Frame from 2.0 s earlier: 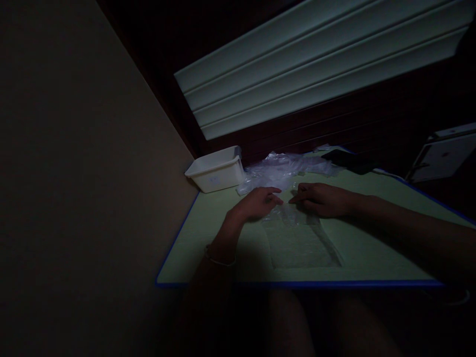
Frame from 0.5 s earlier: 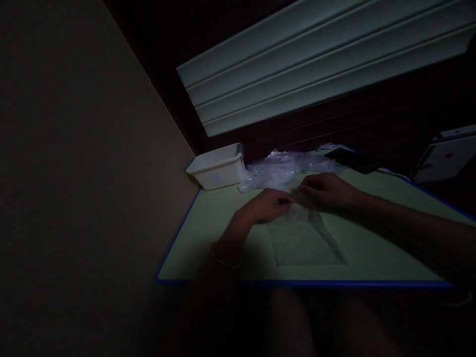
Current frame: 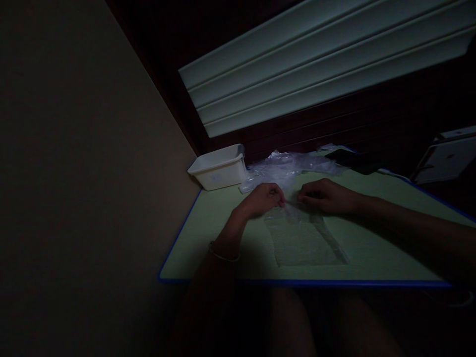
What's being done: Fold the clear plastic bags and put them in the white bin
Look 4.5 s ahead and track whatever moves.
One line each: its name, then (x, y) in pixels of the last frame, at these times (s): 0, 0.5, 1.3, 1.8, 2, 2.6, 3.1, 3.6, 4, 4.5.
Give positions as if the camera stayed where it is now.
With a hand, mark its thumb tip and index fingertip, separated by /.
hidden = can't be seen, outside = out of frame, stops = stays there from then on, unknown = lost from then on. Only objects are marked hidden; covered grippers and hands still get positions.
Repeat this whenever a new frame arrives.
left hand: (281, 195)/(283, 199) (278, 189)/(282, 189) (286, 202)/(295, 201) (304, 215)/(308, 207) (302, 225)/(303, 210) (294, 219)/(299, 217) (292, 217)/(297, 216) (297, 226)/(301, 213) (298, 206)/(300, 209) (305, 214)/(302, 205)
right hand: (300, 200)/(302, 206) (303, 198)/(302, 205) (307, 193)/(300, 195) (305, 198)/(299, 197) (306, 194)/(302, 195) (308, 212)/(305, 214) (309, 216)/(299, 214) (318, 208)/(314, 206) (311, 204)/(312, 203) (313, 202)/(310, 203)

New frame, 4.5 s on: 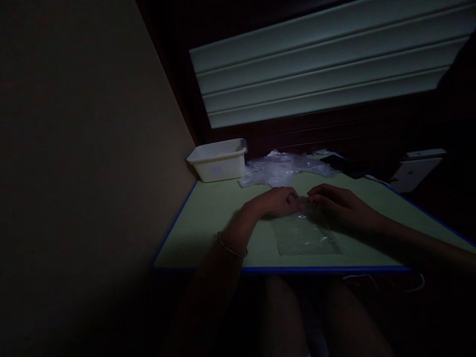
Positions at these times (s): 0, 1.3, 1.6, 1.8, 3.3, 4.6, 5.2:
left hand: (304, 209)/(299, 201) (287, 200)/(291, 196) (285, 200)/(291, 197) (284, 200)/(290, 197) (305, 210)/(301, 203) (300, 206)/(308, 206) (307, 202)/(308, 201)
right hand: (314, 197)/(309, 199) (330, 227)/(311, 219) (326, 228)/(312, 218) (324, 231)/(311, 219) (325, 230)/(310, 215) (325, 230)/(311, 219) (325, 229)/(313, 221)

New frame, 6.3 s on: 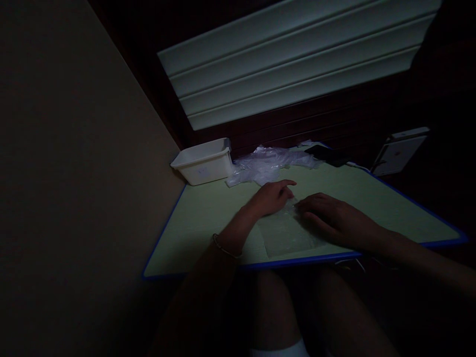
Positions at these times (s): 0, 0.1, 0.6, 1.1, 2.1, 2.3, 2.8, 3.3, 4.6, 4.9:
left hand: (290, 190)/(298, 184) (290, 191)/(299, 184) (290, 192)/(299, 184) (290, 192)/(299, 186) (296, 202)/(302, 187) (298, 203)/(302, 187) (299, 206)/(301, 186) (299, 207)/(301, 187) (270, 193)/(267, 194) (269, 194)/(263, 197)
right hand: (307, 218)/(298, 213) (308, 216)/(299, 213) (307, 212)/(299, 207) (306, 212)/(297, 202) (323, 217)/(308, 209) (326, 221)/(307, 209) (331, 232)/(307, 217) (352, 252)/(323, 237) (298, 187)/(295, 189) (296, 191)/(292, 190)

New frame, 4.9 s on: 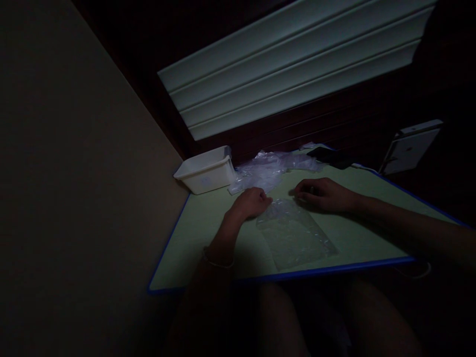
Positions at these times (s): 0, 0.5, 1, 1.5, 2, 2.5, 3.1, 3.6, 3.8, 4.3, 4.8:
clear plastic bag: (293, 233) (294, 234) (296, 234) (295, 233) (292, 229) (291, 223) (295, 225) (289, 214) (284, 208) (282, 205) (281, 204)
left hand: (273, 200)/(266, 204) (280, 208)/(269, 204) (281, 209)/(270, 204) (281, 201)/(272, 196) (279, 202)/(276, 202) (277, 197)/(273, 197) (277, 202)/(273, 203) (272, 196)/(269, 196) (271, 191)/(268, 193) (271, 186)/(268, 188) (268, 183)/(266, 186)
right hand: (300, 197)/(297, 196) (295, 198)/(291, 195) (287, 204)/(290, 202) (283, 202)/(281, 193) (281, 196)/(277, 188) (281, 198)/(284, 200) (282, 199)/(286, 202) (280, 189)/(285, 192) (280, 185)/(285, 188) (280, 182)/(282, 183) (284, 188)/(277, 188)

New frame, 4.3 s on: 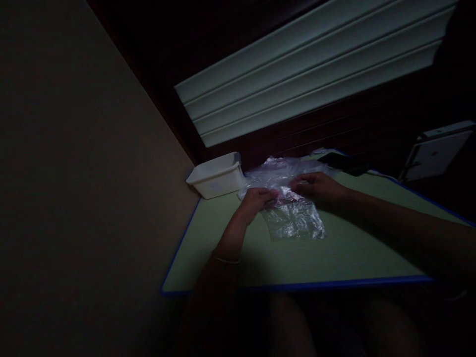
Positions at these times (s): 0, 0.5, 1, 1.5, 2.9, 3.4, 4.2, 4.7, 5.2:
clear plastic bag: (292, 212) (291, 211) (292, 207) (290, 205) (296, 215) (299, 218) (298, 223) (294, 224) (289, 225)
left hand: (281, 192)/(278, 195) (278, 190)/(276, 192) (280, 196)/(279, 195) (275, 196)/(277, 192) (283, 197)/(280, 195) (285, 196)/(281, 190) (287, 240)/(286, 230) (297, 261)/(286, 236) (303, 264)/(286, 233)
right hand: (290, 188)/(292, 189) (294, 195)/(287, 195) (294, 191)/(290, 191) (295, 189)/(290, 187) (292, 199)/(286, 198) (292, 195)/(294, 200) (293, 210)/(283, 206) (299, 220)/(286, 216) (314, 233)/(290, 211)

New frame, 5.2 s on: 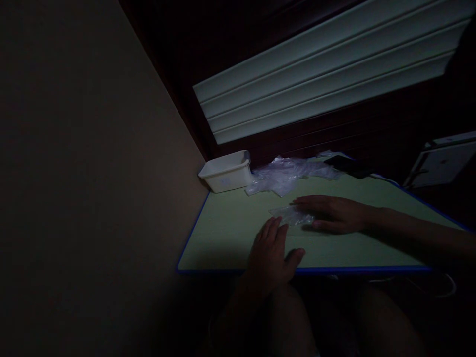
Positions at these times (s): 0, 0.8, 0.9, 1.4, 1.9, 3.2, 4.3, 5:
clear plastic bag: (293, 219) (300, 217) (300, 217) (299, 215) (300, 216) (306, 215) stops
left hand: (304, 253)/(290, 226) (328, 256)/(307, 223) (328, 256)/(307, 223) (325, 255)/(304, 223) (324, 255)/(304, 223) (307, 225)/(302, 222) (298, 227)/(300, 223) (296, 223)/(295, 223)
right hand: (316, 227)/(295, 207) (323, 207)/(307, 198) (321, 210)/(307, 198) (311, 205)/(308, 202) (318, 203)/(310, 202) (338, 246)/(316, 230) stops

